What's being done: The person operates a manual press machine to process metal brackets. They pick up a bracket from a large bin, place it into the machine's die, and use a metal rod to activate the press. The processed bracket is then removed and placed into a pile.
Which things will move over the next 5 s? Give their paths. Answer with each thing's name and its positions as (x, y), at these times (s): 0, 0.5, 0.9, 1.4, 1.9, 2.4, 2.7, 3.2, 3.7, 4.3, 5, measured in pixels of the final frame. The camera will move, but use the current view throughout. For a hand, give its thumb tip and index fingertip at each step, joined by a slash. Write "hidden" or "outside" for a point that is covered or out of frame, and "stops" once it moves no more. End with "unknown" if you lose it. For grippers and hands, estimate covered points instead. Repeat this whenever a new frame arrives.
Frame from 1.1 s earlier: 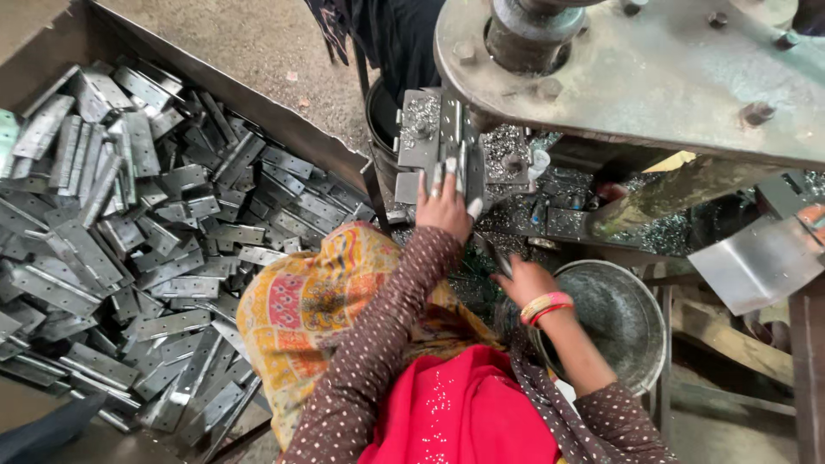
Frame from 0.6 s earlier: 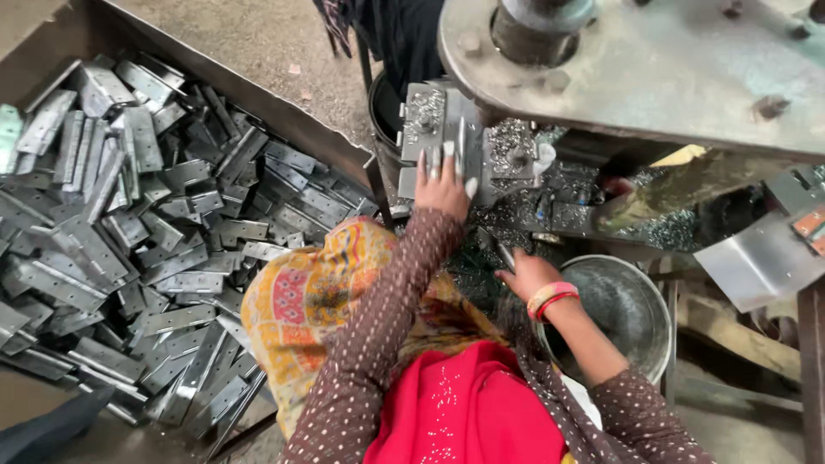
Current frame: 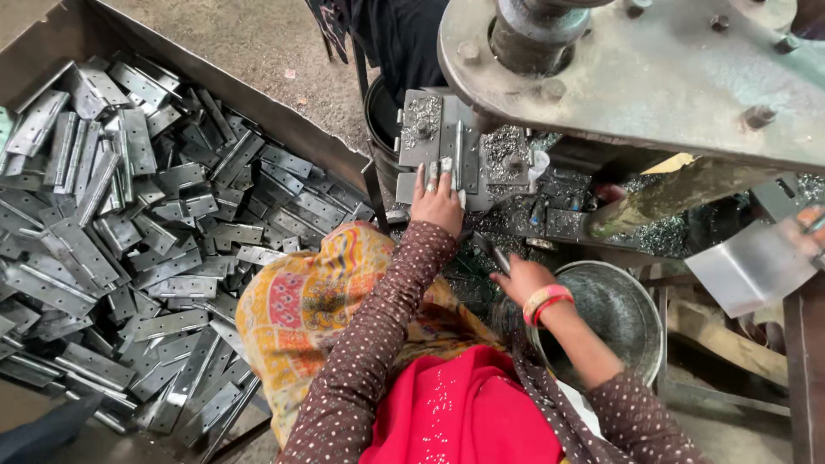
steel hinge bracket: (456, 147) (459, 141) (454, 144) (453, 140) (476, 207) (441, 160) (445, 168) (457, 170) (454, 157) (454, 148) (448, 129)
metal lever rod: (498, 258) (497, 260) (490, 271) (491, 274) (498, 261) (493, 253) (490, 251) (489, 277) stops
left hand: (457, 206)/(448, 203) (460, 192)/(452, 191) (457, 196)/(455, 190) (455, 179)/(451, 173) (469, 228)/(469, 220) (437, 199)/(427, 193) (462, 206)/(443, 188) (463, 220)/(450, 208) (463, 190)/(448, 188) (462, 201)/(454, 200) (457, 192)/(455, 185)
right hand: (496, 281)/(516, 274) (495, 283)/(515, 276) (491, 291)/(509, 284) (491, 292)/(508, 285) (508, 256)/(524, 238) (506, 259)/(520, 242) (502, 261)/(514, 245) (487, 291)/(505, 279) (488, 295)/(505, 279) (488, 301)/(508, 289) (491, 295)/(509, 283)

